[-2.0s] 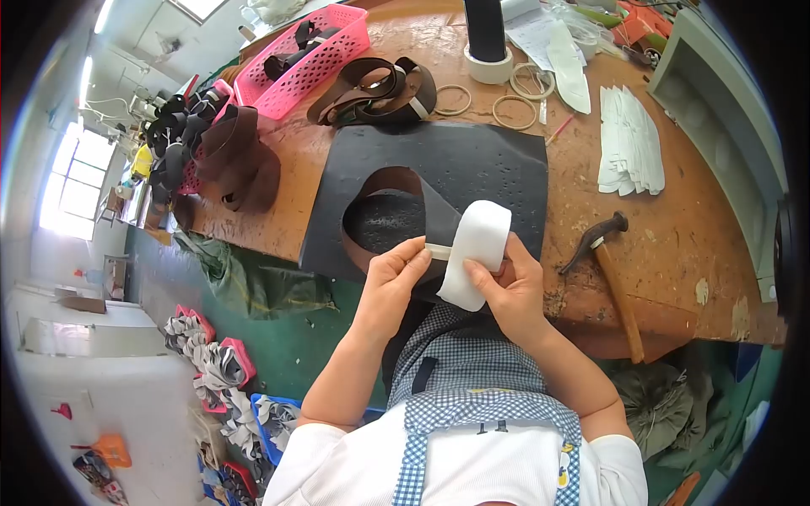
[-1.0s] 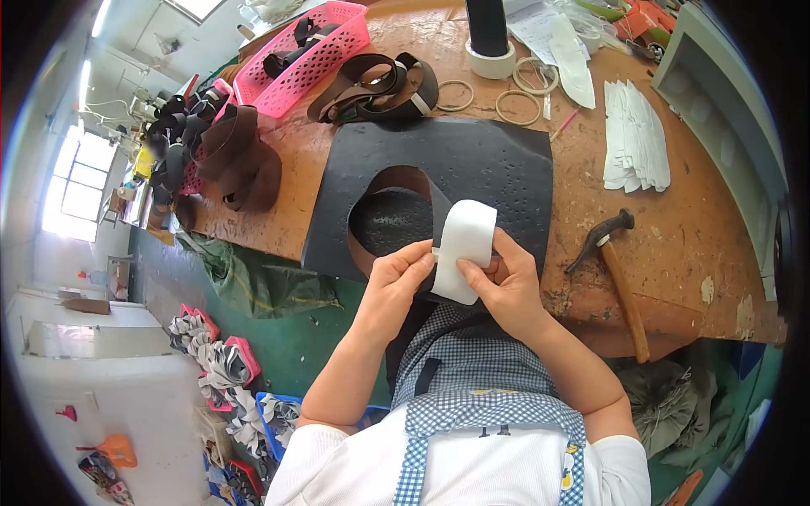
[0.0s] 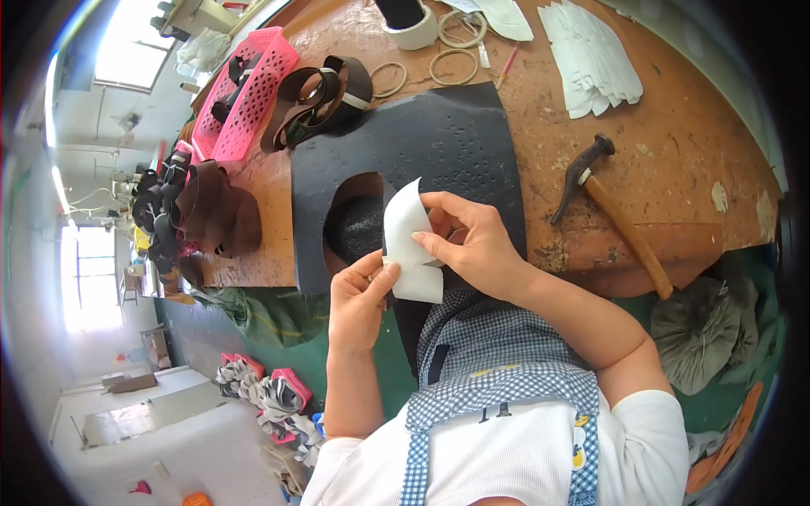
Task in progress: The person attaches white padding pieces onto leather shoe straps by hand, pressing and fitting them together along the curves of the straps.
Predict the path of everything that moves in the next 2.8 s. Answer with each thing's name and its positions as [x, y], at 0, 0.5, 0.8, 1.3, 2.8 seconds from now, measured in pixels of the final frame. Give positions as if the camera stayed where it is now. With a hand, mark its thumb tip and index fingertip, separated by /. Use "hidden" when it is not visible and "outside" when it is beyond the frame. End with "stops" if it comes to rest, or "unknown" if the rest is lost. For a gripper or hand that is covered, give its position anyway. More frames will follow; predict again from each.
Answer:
brown and black leather strap loop: [367, 202] [365, 204] [364, 211] [370, 216] [398, 220]
white padding piece: [411, 247] [411, 248] [420, 259] [408, 270] [385, 280]
left hand: [395, 264]/[400, 246] [394, 266]/[401, 249] [406, 288]/[406, 264] [405, 292]/[406, 267] [379, 300]/[366, 283]
right hand: [421, 236]/[415, 208] [421, 239]/[416, 211] [415, 239]/[413, 207] [407, 248]/[404, 217] [446, 203]/[467, 155]

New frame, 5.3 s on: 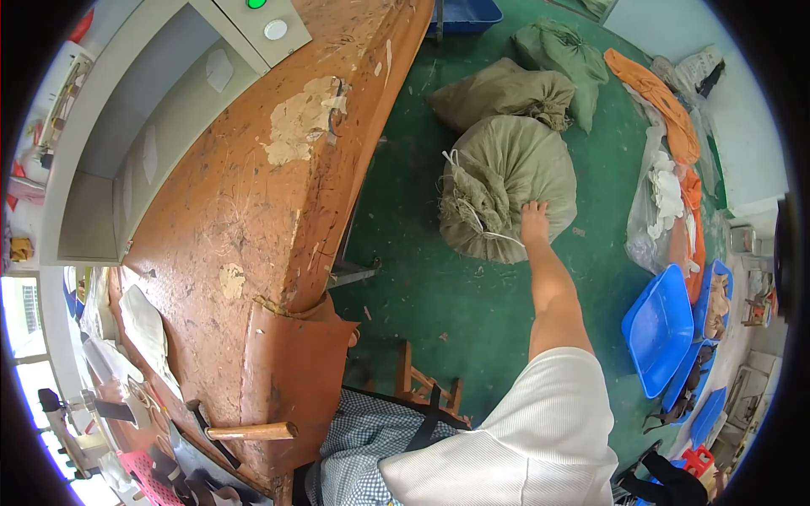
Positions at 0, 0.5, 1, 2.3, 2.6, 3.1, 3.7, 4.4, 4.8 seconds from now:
brown and black leather strap loop: hidden hidden [214, 502] outside outside outside stops
right hand: [527, 222]/[528, 210] [524, 243]/[526, 218] [475, 325]/[477, 324] outside outside outside outside outside outside

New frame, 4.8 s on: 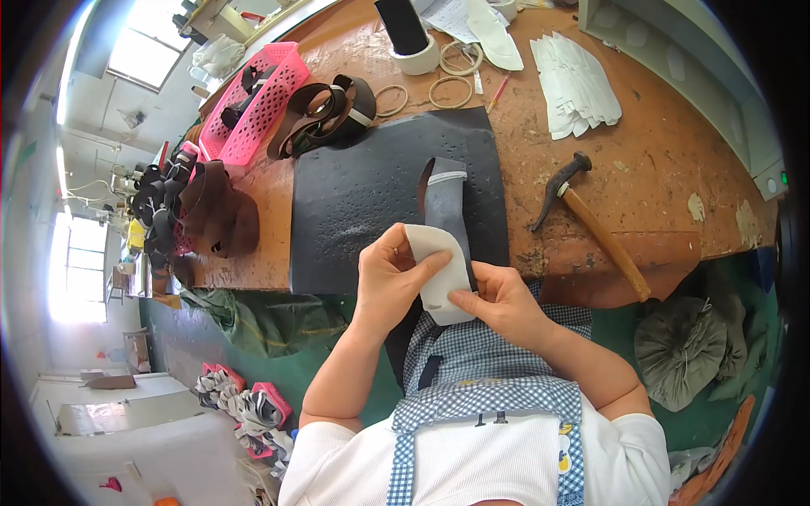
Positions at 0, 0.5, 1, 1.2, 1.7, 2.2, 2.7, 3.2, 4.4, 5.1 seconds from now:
brown and black leather strap loop: [445, 209] [448, 213] [445, 217] [446, 221] [411, 204] [426, 214] [421, 207] [431, 210] [443, 228] [440, 215]
white padding piece: [440, 272] [451, 279] [454, 286] [459, 298] [435, 270] [439, 279] [439, 275] [445, 276] [460, 292] [466, 276]
left hand: [446, 255]/[435, 244] [459, 262]/[445, 249] [459, 263]/[450, 246] [457, 282]/[453, 262] [425, 237]/[418, 232] [451, 268]/[443, 248] [450, 260]/[436, 241] [460, 271]/[444, 239] [452, 257]/[440, 245] [434, 219]/[445, 230]
right hand: [453, 296]/[443, 287] [457, 292]/[446, 281] [460, 275]/[445, 266] [474, 238]/[458, 251] [455, 261]/[443, 256] [445, 298]/[442, 274] [451, 285]/[448, 287] [457, 290]/[451, 289] [460, 289]/[443, 276] [475, 241]/[462, 266]

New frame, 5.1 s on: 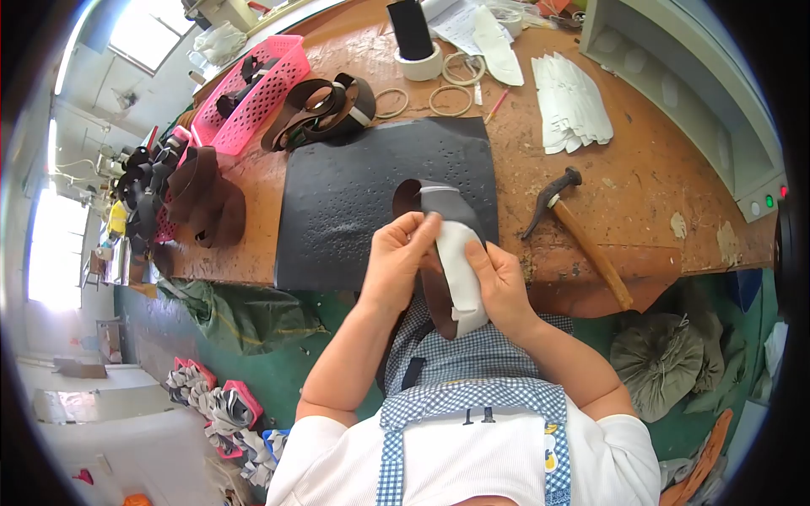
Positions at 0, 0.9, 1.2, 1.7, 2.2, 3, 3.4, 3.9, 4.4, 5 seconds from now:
brown and black leather strap loop: [440, 215] [422, 217] [399, 217] [392, 205] [381, 205] [387, 226] [412, 230] [347, 285] [256, 235] [192, 169]
white padding piece: [462, 276] [472, 249] [453, 250] [422, 248] [416, 250] [404, 279] [409, 289] [278, 303] [199, 217] hidden
left hand: [435, 218]/[443, 230] [470, 273]/[470, 271] [464, 263]/[465, 258] [414, 254]/[423, 249] [389, 246]/[402, 241] [417, 283]/[419, 278] [414, 295]/[428, 291] [300, 300]/[314, 298] [183, 204]/[180, 180] [193, 173]/[167, 164]
right hand: [473, 242]/[457, 266] [491, 200]/[474, 233] [470, 190]/[452, 227] [449, 210]/[439, 234] [444, 250]/[439, 261] [424, 266]/[426, 257] [412, 224]/[407, 236] [438, 291]/[391, 290] [401, 255]/[402, 206] [420, 252]/[413, 245]

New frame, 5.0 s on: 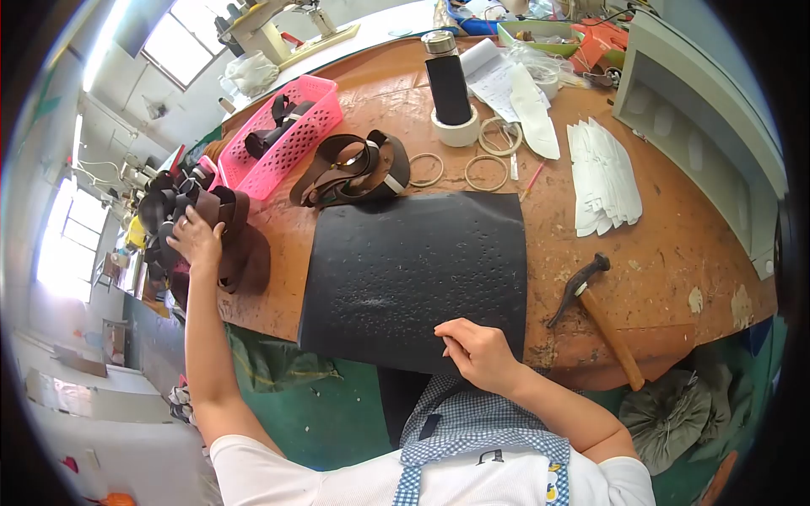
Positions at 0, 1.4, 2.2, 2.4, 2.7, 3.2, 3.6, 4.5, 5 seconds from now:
brown and black leather strap loop: [364, 168] [364, 168] [344, 202] [349, 196] [474, 190] [535, 284] [537, 288] [527, 317] [475, 286]
brown and black leather strap loop: [333, 173] [333, 173] [302, 254] [301, 253] [306, 245] [301, 256] stops
left hand: [219, 221]/[192, 208] [323, 293]/[339, 289] [314, 275]/[303, 268] [311, 276]/[301, 273] [320, 276]/[299, 257] [480, 312]/[481, 295] [514, 218]/[501, 195] [400, 265]/[396, 252] [409, 219]/[406, 210]
right hand: [449, 340]/[444, 334] [403, 287]/[390, 272] [382, 199]/[374, 191] [381, 189]/[380, 186] [455, 157]/[457, 155] [558, 334]/[547, 317] [549, 341]/[538, 327] [592, 481]/[601, 476] [551, 452]/[550, 450]

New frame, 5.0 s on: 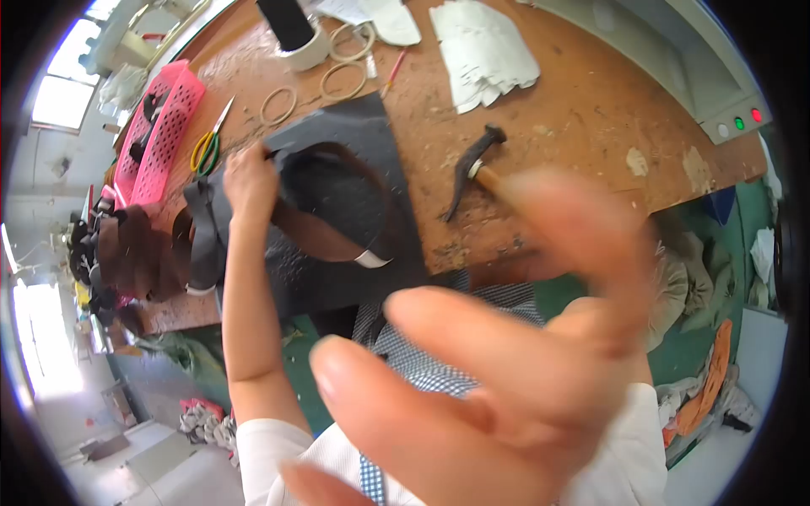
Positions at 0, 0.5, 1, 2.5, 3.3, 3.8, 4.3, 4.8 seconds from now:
brown and black leather strap loop: [329, 202] [291, 179] stops
white padding piece: [392, 19] [392, 19] [392, 19] [491, 111] [481, 194] [494, 168] [497, 187] [418, 131]
white padding piece: hidden hidden hidden [533, 61] [488, 173] [504, 160] [509, 158] [584, 183]
left hand: [267, 159]/[262, 152] [336, 208]/[333, 181] [486, 122]/[493, 90] [453, 165]/[457, 144] [486, 228]/[471, 201] [492, 218]/[488, 207] [477, 212]/[476, 203] [345, 148]/[350, 132]
right hand: [372, 419]/[346, 423] [543, 80]/[530, 60] [543, 78]/[538, 69] [546, 144]/[535, 119] [496, 238]/[485, 220] [499, 222]/[498, 208] [509, 197]/[505, 195] [601, 189]/[598, 191]

